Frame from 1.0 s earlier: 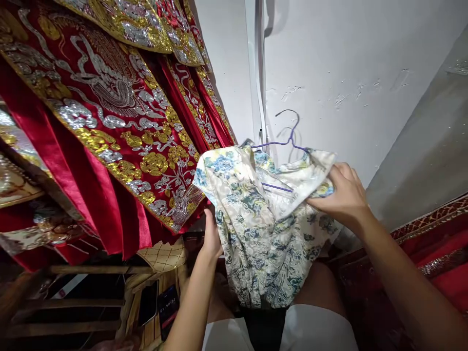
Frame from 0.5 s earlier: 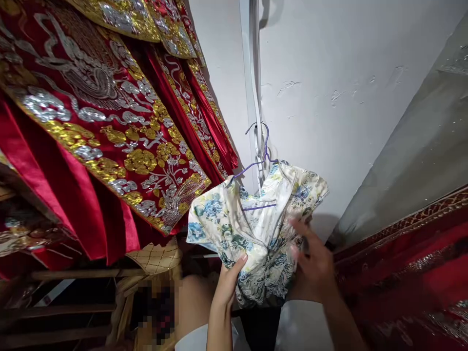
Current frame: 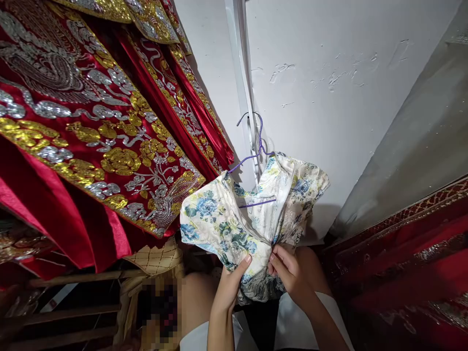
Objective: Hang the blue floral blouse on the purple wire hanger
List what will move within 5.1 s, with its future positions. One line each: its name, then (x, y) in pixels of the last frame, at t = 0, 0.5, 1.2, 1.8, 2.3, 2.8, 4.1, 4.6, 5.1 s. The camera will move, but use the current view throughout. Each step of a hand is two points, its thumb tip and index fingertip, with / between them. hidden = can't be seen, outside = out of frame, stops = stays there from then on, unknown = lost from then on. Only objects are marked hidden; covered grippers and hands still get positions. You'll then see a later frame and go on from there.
blue floral blouse: (254, 226) (254, 227) (267, 207) (260, 217) (261, 216) (270, 217) (279, 271) (274, 270) (268, 242)
left hand: (248, 256)/(244, 243) (241, 252)/(235, 244) (269, 263)/(271, 264) (270, 263)/(270, 277) (267, 247)/(271, 252) (247, 174)/(250, 178) (308, 291)/(311, 266) (256, 263)/(260, 269) (227, 262)/(221, 268)
right hand: (269, 252)/(271, 265) (269, 256)/(275, 271) (266, 263)/(273, 279) (271, 193)/(273, 205) (278, 170)/(278, 182) (267, 193)/(274, 205) (302, 248)/(274, 261) (276, 244)/(259, 234) (283, 192)/(274, 188)

